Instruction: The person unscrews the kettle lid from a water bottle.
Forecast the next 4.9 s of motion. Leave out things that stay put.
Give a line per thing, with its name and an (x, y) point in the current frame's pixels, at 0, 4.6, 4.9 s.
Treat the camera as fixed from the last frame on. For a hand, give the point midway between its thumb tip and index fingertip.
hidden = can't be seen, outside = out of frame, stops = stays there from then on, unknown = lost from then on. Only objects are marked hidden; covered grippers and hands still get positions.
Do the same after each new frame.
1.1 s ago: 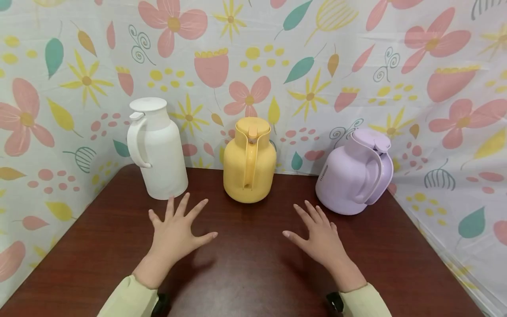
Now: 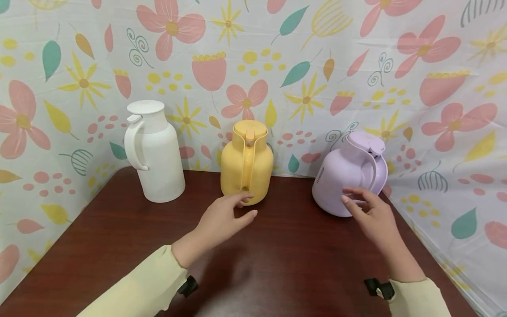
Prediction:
purple kettle: (349, 179) (334, 192) (332, 194)
purple kettle lid: (367, 142) (351, 154) (350, 156)
left hand: (264, 205) (322, 183) (319, 183)

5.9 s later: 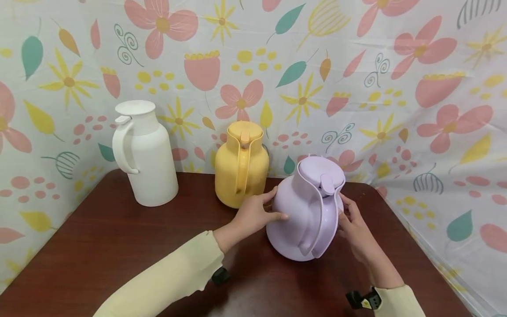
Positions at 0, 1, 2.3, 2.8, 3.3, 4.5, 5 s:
purple kettle: (305, 214) (276, 227) (237, 230) stops
purple kettle lid: (322, 173) (287, 184) (242, 184) stops
left hand: (292, 201) (256, 214) (216, 217) (216, 218) (215, 218) (234, 175) (254, 181)
right hand: (345, 201) (314, 214) (274, 213) (283, 207) unknown

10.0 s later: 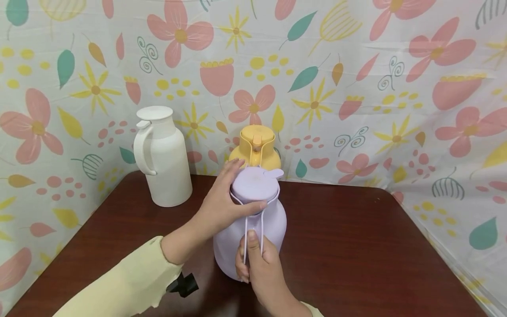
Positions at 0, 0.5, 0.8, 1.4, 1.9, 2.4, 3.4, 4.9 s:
left hand: (263, 180) (263, 179) (262, 181) (263, 180) (261, 176) (258, 179) (251, 167) (251, 182)

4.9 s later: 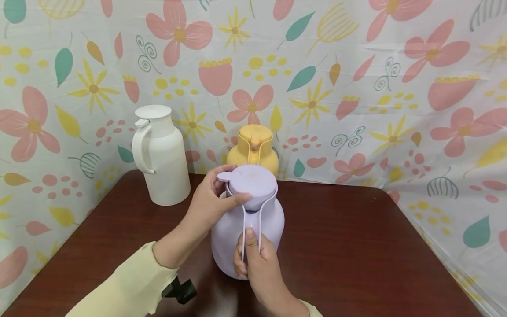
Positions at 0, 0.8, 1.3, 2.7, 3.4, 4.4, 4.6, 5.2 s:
left hand: (250, 181) (253, 174) (256, 177) (254, 169) (257, 176) (259, 167) (261, 174) (259, 178)

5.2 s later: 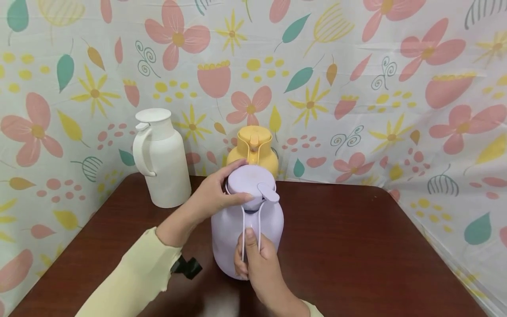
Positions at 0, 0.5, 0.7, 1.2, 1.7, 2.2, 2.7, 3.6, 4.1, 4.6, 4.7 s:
left hand: (258, 178) (255, 176) (255, 172) (263, 173) (263, 178) (263, 176) (257, 163) (260, 176) (257, 175) (258, 166) (257, 169)

